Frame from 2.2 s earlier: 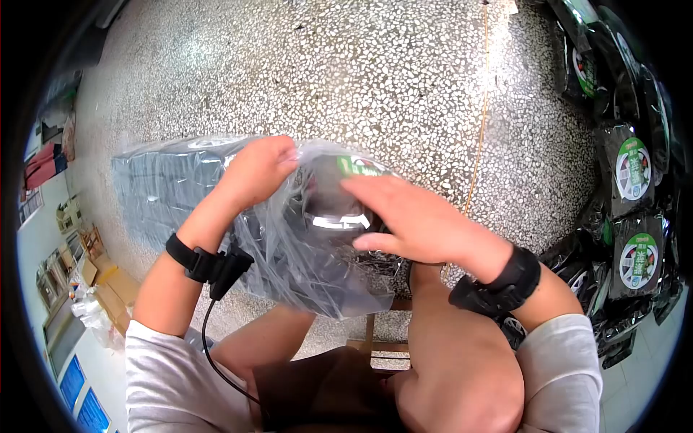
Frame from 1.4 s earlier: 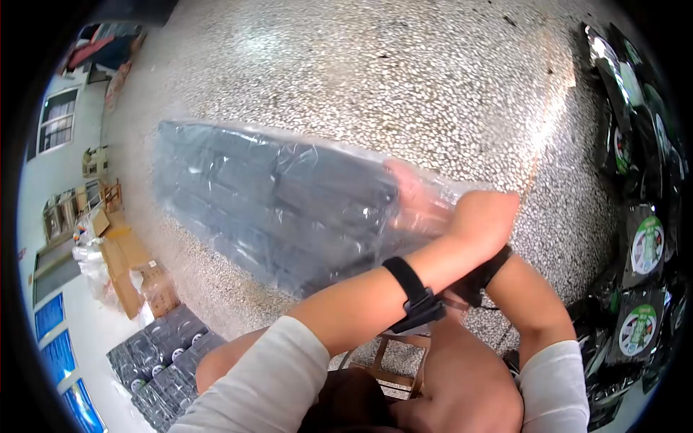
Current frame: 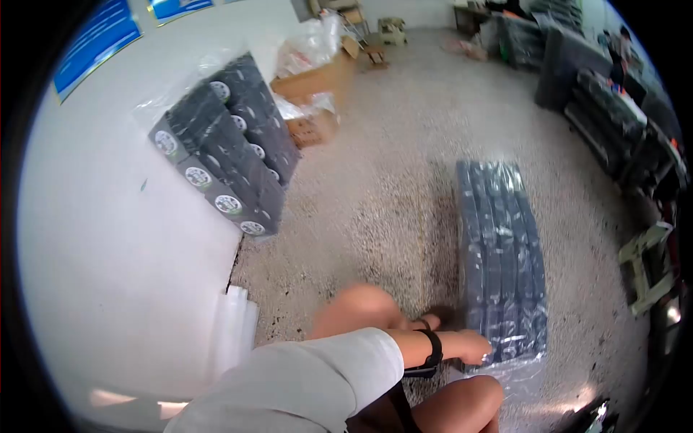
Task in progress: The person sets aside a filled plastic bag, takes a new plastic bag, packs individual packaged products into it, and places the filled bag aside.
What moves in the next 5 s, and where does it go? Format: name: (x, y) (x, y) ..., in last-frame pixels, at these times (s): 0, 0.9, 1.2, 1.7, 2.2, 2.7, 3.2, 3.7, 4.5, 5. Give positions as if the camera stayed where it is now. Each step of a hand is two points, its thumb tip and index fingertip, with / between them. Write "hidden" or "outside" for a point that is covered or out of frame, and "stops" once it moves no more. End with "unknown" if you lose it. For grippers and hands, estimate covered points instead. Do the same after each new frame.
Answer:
long plastic bag full of dark packets: (500, 265) (550, 365) (535, 358) (511, 301) (339, 108) (293, 136) (270, 147) stops
clear plastic bag: (233, 330) (233, 330) (233, 330) (233, 330) (233, 330) (233, 330) (228, 331) (158, 292) (421, 310) outside

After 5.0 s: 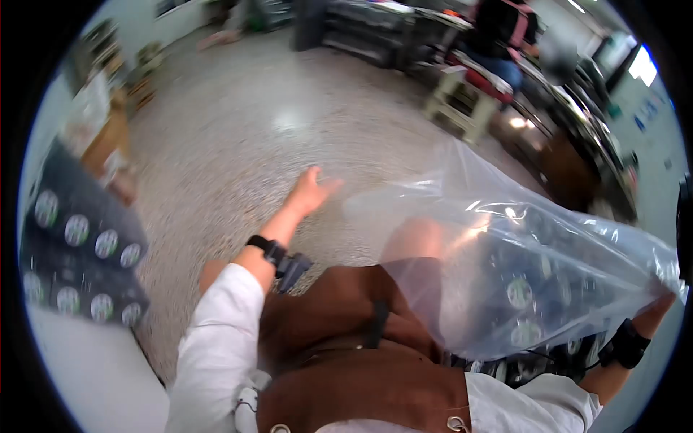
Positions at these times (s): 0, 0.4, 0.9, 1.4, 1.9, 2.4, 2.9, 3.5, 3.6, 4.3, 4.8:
clear plastic bag: (509, 260) (502, 286) (510, 243) (508, 215) (501, 190) (433, 243) (430, 240) (441, 244) (450, 246) (423, 201) (399, 209)
left hand: (334, 186)/(312, 176) (415, 199)/(415, 208) (429, 240)/(426, 241) (445, 133)/(441, 134) (451, 222)/(468, 234) (397, 173)/(425, 175) (388, 159)/(415, 158) (389, 151)/(419, 145) (392, 157)/(425, 152) (451, 213)/(451, 213) (406, 205)/(412, 210)
right hand: (668, 275)/(669, 265) (603, 292)/(603, 282) (587, 201)/(599, 190) (591, 266)/(591, 264) (563, 201)/(584, 176) (492, 273)/(481, 271) (462, 286)/(455, 281) (496, 309)/(493, 301) (510, 304)/(509, 307) (451, 205)/(438, 196) (416, 234)/(416, 211)

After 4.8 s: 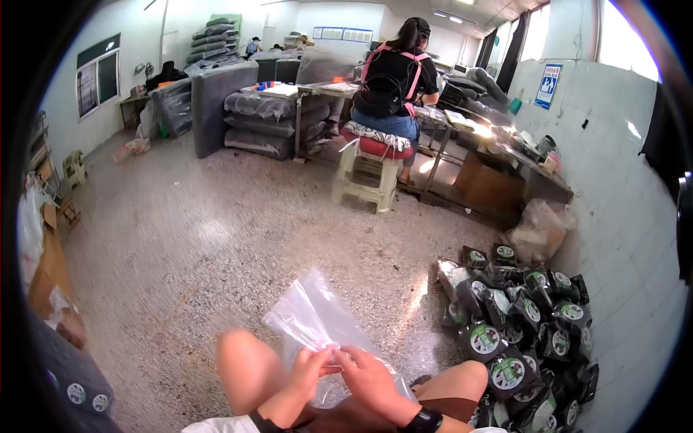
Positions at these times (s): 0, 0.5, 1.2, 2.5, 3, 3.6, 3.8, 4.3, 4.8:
clear plastic bag: (325, 336) (311, 337) (395, 341) (436, 365) (462, 346) (479, 327) (485, 310) (443, 320) (508, 310)
dark seaweed packet with round label: (508, 373) (508, 373) (508, 373) (508, 373) (524, 369) (559, 345) (481, 313) (452, 283) (494, 244)
left hand: (325, 348)/(333, 348) (350, 351)/(349, 356) (315, 331)/(315, 326) (409, 346)/(403, 341) (435, 309)/(442, 332) (454, 296)/(455, 313) (494, 279)/(495, 290) (533, 401)/(534, 378) outside
right hand: (345, 371)/(337, 350) (339, 378)/(344, 368) (466, 290)/(468, 288) (458, 403)/(454, 394) (540, 376)/(540, 372) (552, 370)/(549, 363) (489, 361)/(497, 350) (467, 318)/(471, 307) (497, 281)/(502, 270)

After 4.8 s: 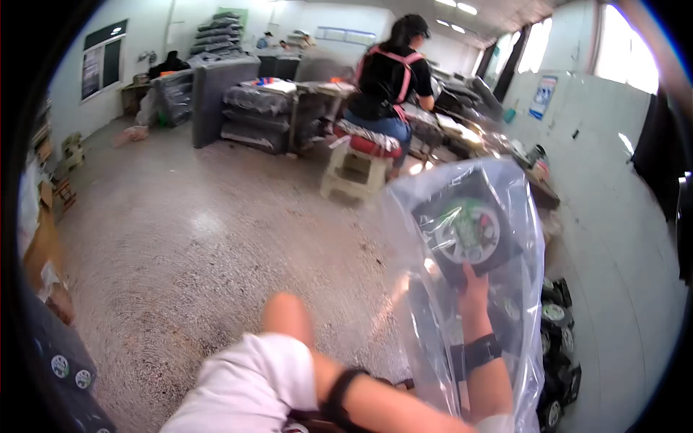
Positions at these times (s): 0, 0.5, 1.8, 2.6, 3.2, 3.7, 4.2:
clear plastic bag: (471, 281) (437, 310) (469, 383) (455, 372) (422, 337) (346, 360) (355, 368)
dark seaweed packet with round label: (466, 231) (437, 254) (383, 341) (369, 353) (355, 342) (351, 343) (358, 360)
left hand: outside (498, 339)/(501, 337) (373, 300)/(387, 285) (400, 257)/(403, 243) (422, 354)/(420, 356) (332, 339)/(331, 342) (352, 363)/(353, 365)
right hand: (467, 263)/(473, 255) (434, 320)/(440, 308) (410, 364)/(410, 354) (386, 358)/(384, 354) (375, 359)/(374, 358) (367, 368)/(366, 366) (356, 369)/(355, 367)

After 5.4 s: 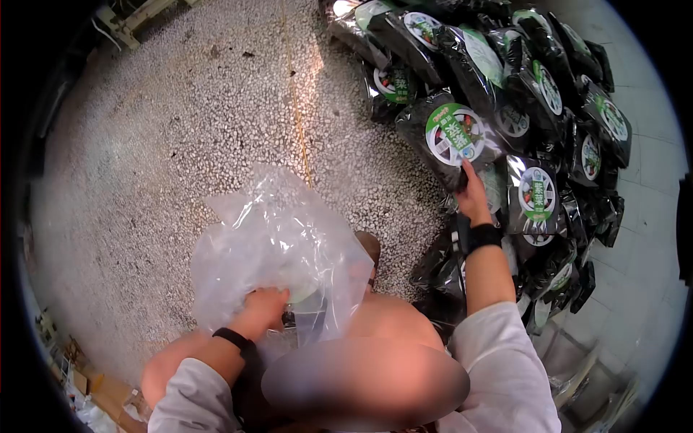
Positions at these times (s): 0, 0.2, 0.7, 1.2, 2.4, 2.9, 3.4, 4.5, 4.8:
clear plastic bag: (281, 260) (291, 262) (305, 287) (329, 268) (366, 280) (387, 274) (354, 310) (363, 275) (366, 277)
dark seaweed packet with round label: (453, 135) (430, 187) (343, 314) (318, 289) (353, 286) (361, 283) hidden hidden hidden
dark seaweed packet with round label: hidden hidden hidden (501, 264) (501, 264) (504, 264) (397, 250) (368, 269) hidden
dark seaweed packet with round label: (464, 185) (464, 185) (464, 185) (464, 185) (464, 185) (464, 185) (464, 185) (457, 186) (375, 234)
dark seaweed packet with round label: (535, 195) (535, 195) (535, 195) (535, 195) (535, 195) (535, 195) (480, 153) (335, 111) (335, 111)
left hand: (278, 321)/(283, 289) (287, 327)/(292, 293) (292, 292)/(287, 281) (306, 264)/(300, 279) (345, 315)/(352, 283) (357, 319)/(359, 292) (339, 262)/(342, 257) (360, 283)/(356, 252) (325, 176)/(334, 191)
right hand: (462, 165)/(458, 160) (463, 213)/(455, 201) (404, 319)/(399, 290) (356, 307)/(352, 287) (383, 313)/(380, 292) (504, 279)/(497, 274) (410, 291)/(400, 273) (473, 215)/(470, 205) (402, 254)/(409, 236)

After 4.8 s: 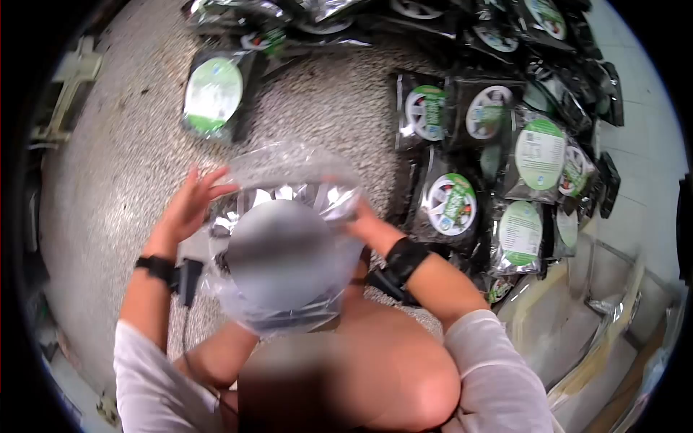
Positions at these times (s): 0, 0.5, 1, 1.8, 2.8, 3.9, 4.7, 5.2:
clear plastic bag: (284, 254) (294, 221) (287, 243) (228, 289) (238, 300) (241, 357) (201, 387) outside
dark seaweed packet with round label: (287, 200) (291, 211) (284, 225) (240, 263) hidden hidden hidden hidden
dark seaweed packet with round label: (485, 110) (485, 110) (491, 89) (275, 203) (215, 309) (224, 394) (204, 306) (205, 331)
left hand: (196, 165)/(228, 173) (282, 229)/(271, 207) (280, 243)/(266, 229) (238, 238)/(221, 194) (186, 212)/(187, 209) (189, 301)/(203, 298) (141, 390)/(173, 396) unknown
right hand: (322, 212)/(322, 186) (472, 146)/(482, 150) (489, 121)/(465, 119) (288, 171)/(284, 184) (221, 297)/(213, 254) (283, 422)/(239, 402) (240, 342)/(227, 314) (249, 354)/(218, 347)

